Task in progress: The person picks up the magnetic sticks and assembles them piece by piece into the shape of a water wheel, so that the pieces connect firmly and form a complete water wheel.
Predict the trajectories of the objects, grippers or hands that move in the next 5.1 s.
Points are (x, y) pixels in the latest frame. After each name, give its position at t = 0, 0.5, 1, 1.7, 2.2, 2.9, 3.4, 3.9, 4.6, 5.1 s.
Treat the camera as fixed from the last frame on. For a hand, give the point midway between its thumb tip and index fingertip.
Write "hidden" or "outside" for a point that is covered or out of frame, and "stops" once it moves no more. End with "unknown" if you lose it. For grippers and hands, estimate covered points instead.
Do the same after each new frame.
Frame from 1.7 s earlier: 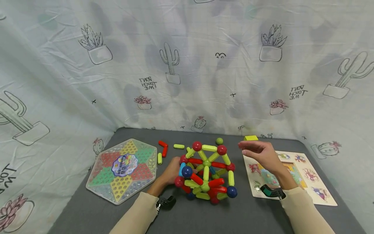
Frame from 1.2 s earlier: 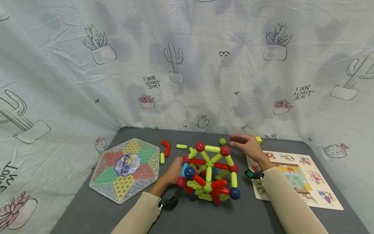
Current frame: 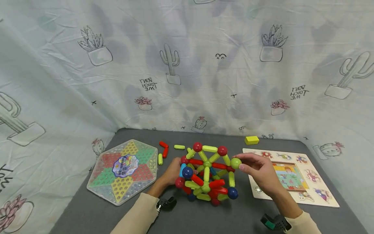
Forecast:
green magnetic ball: (236, 163) (228, 180) stops
lime green magnetic stick: (160, 159) (160, 159) (160, 159) (166, 161) (169, 163) (178, 170) (182, 175) (188, 180) stops
left hand: (189, 172) (190, 173) (191, 173) (169, 160) (167, 162) (177, 170) (182, 177) (189, 181) (175, 169) (180, 154)
right hand: (237, 163) (233, 176) (223, 179) (216, 179) (217, 179) (237, 167) (195, 177) (191, 177) (241, 154) (216, 178)

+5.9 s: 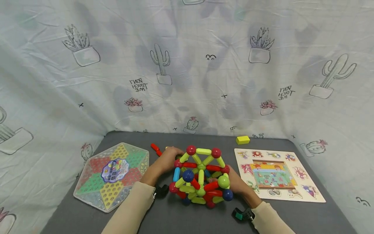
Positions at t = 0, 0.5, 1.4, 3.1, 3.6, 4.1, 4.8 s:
magnetic stick-and-ball wheel structure: (201, 177) (201, 177) (201, 177) (182, 174) (181, 173) (185, 173) (186, 173)
lime green magnetic stick: (179, 150) (173, 147) (190, 161) (170, 159) stops
lime green magnetic stick: (171, 149) (171, 149) (171, 149) hidden hidden hidden (221, 170)
left hand: (183, 160) (172, 146) (189, 160) (166, 170) (167, 170) (171, 171) (186, 159)
right hand: (207, 178) (207, 178) (208, 179) (173, 150) (175, 153) (201, 166) (221, 169)

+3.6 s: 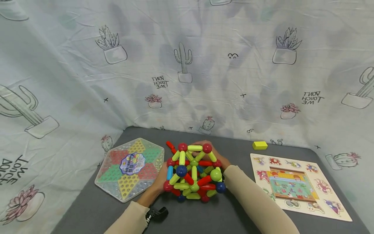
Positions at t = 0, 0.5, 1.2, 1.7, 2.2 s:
lime green magnetic stick: hidden hidden (236, 174) (227, 181) (221, 183)
left hand: (181, 168) (185, 170) (201, 160) (220, 179) (219, 180)
right hand: (189, 152) (214, 167) (235, 173) (227, 180) (218, 184)

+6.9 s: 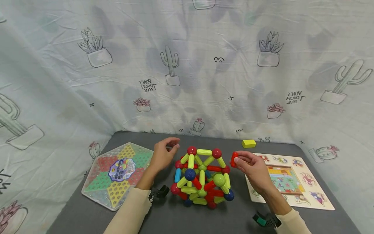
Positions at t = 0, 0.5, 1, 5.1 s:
red magnetic stick: (234, 159) (222, 166) (220, 168) (234, 168)
left hand: (179, 144) (210, 155) (210, 157) (224, 175)
right hand: (233, 158) (222, 163) (217, 167) unknown

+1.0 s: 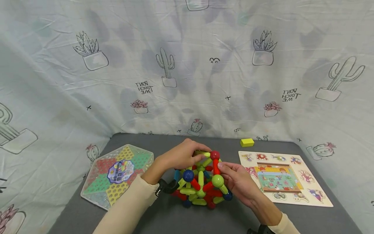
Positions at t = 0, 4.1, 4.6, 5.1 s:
magnetic stick-and-ball wheel structure: (201, 177) hidden (215, 178) (216, 178)
red magnetic stick: (216, 166) (230, 167) stops
left hand: (207, 157) (220, 174) (222, 183) (218, 180)

